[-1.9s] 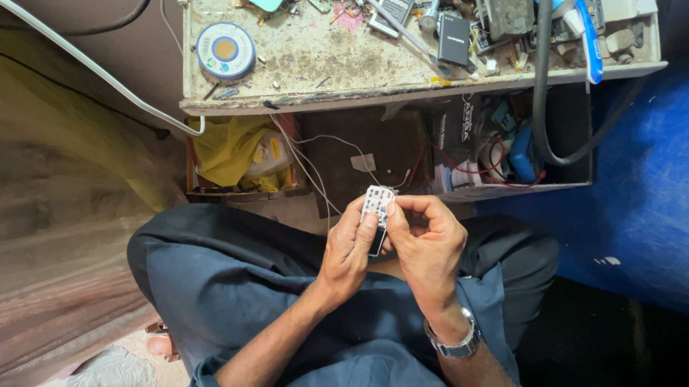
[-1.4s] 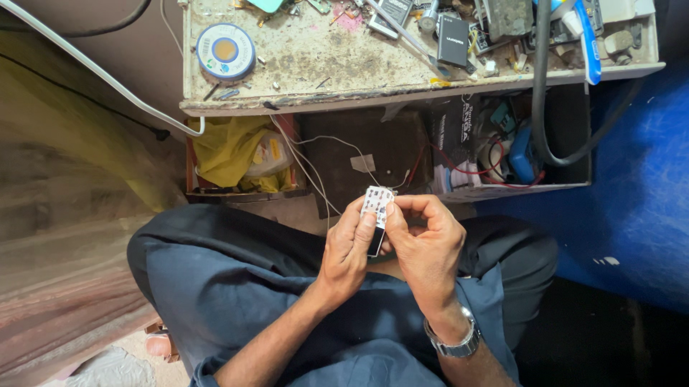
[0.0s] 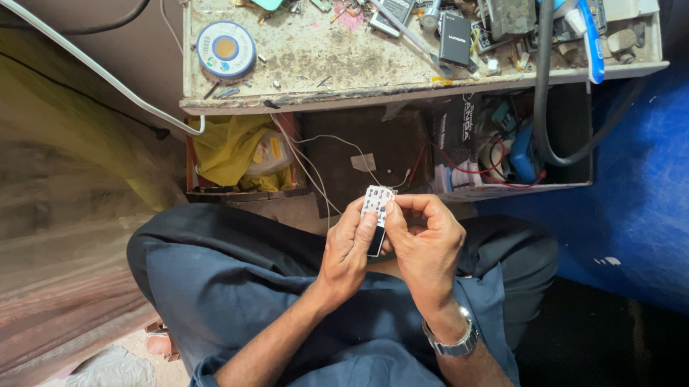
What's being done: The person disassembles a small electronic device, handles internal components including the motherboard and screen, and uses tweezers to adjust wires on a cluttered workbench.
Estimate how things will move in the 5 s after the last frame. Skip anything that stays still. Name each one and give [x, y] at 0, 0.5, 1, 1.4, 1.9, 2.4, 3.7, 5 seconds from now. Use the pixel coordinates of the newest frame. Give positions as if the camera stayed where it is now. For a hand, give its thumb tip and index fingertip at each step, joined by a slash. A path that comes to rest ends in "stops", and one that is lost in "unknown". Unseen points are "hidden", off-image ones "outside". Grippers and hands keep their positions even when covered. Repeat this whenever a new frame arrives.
phone motherboard with screen and white keypad: [377, 217] [377, 218] [378, 220] [372, 230] [368, 232] [367, 230] [366, 226] [369, 234]
left hand: [374, 215]/[386, 198] [374, 215]/[385, 199] [373, 218]/[385, 207] [370, 209]/[376, 222] [364, 210]/[382, 215] [363, 208]/[376, 218] [362, 211]/[367, 213] [367, 215]/[378, 223]
right hand: [385, 205]/[391, 203] [384, 206]/[397, 202] [391, 205]/[390, 201] [385, 212]/[382, 211] [391, 215]/[381, 210] [384, 217]/[384, 192] [377, 213]/[396, 204] [378, 213]/[372, 211]

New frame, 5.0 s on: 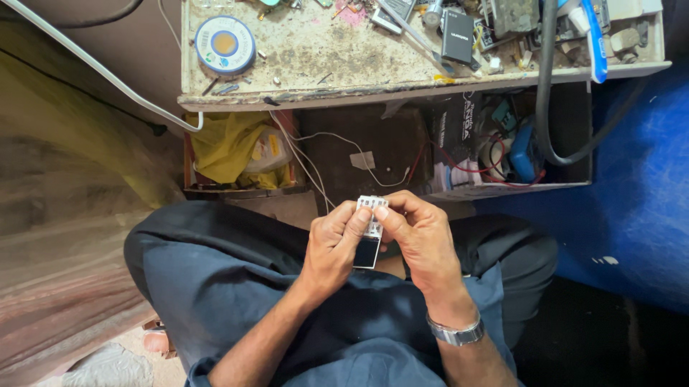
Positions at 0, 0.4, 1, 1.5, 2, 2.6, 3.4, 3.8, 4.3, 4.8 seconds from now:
phone motherboard with screen and white keypad: [369, 231] [372, 225] [367, 223] [369, 188] [371, 198] [375, 202] [372, 205] [370, 207] stops
left hand: [368, 212]/[379, 220] [378, 217]/[386, 216] [376, 229]/[379, 222] [373, 210]/[370, 194] [367, 211]/[372, 205] [367, 212]/[346, 174] [358, 211]/[345, 200] [360, 202]/[339, 166] [354, 200]/[356, 181] [357, 205]/[361, 187]
right hand: [379, 210]/[372, 208] [386, 205]/[380, 203] [394, 214]/[387, 207] [385, 221]/[384, 221] [388, 215]/[380, 208] [387, 211]/[379, 211] [384, 213]/[379, 214] [379, 214]/[376, 214] [375, 215]/[377, 209] [387, 207]/[375, 211]

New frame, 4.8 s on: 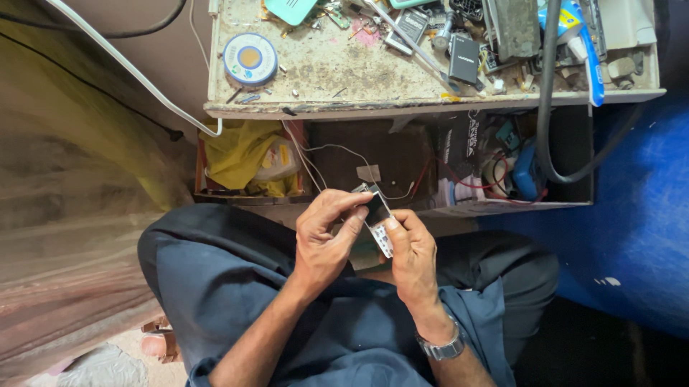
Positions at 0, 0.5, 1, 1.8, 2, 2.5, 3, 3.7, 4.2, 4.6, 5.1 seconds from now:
phone motherboard with screen and white keypad: [377, 220] [374, 221] [383, 209] [373, 206] [377, 204] [378, 200] [382, 193] [378, 198] [380, 207] [386, 261] [407, 228]
left hand: [363, 214]/[368, 197] [356, 206]/[354, 185] [379, 224]/[368, 199] [369, 217]/[369, 202] [369, 216]/[371, 201] [369, 219]/[371, 217] [374, 229]/[381, 218] [371, 227]/[376, 223] [371, 228]/[376, 232] [374, 266]/[366, 266] [364, 190]/[373, 206]
right hand: [391, 218]/[379, 222] [393, 220]/[378, 221] [402, 215]/[385, 208] [387, 222]/[374, 213] [393, 219]/[379, 212] [407, 219]/[386, 211] [394, 227]/[387, 214] [392, 231]/[383, 218] [388, 227]/[381, 232] [411, 280]/[408, 243] [418, 265]/[427, 244]

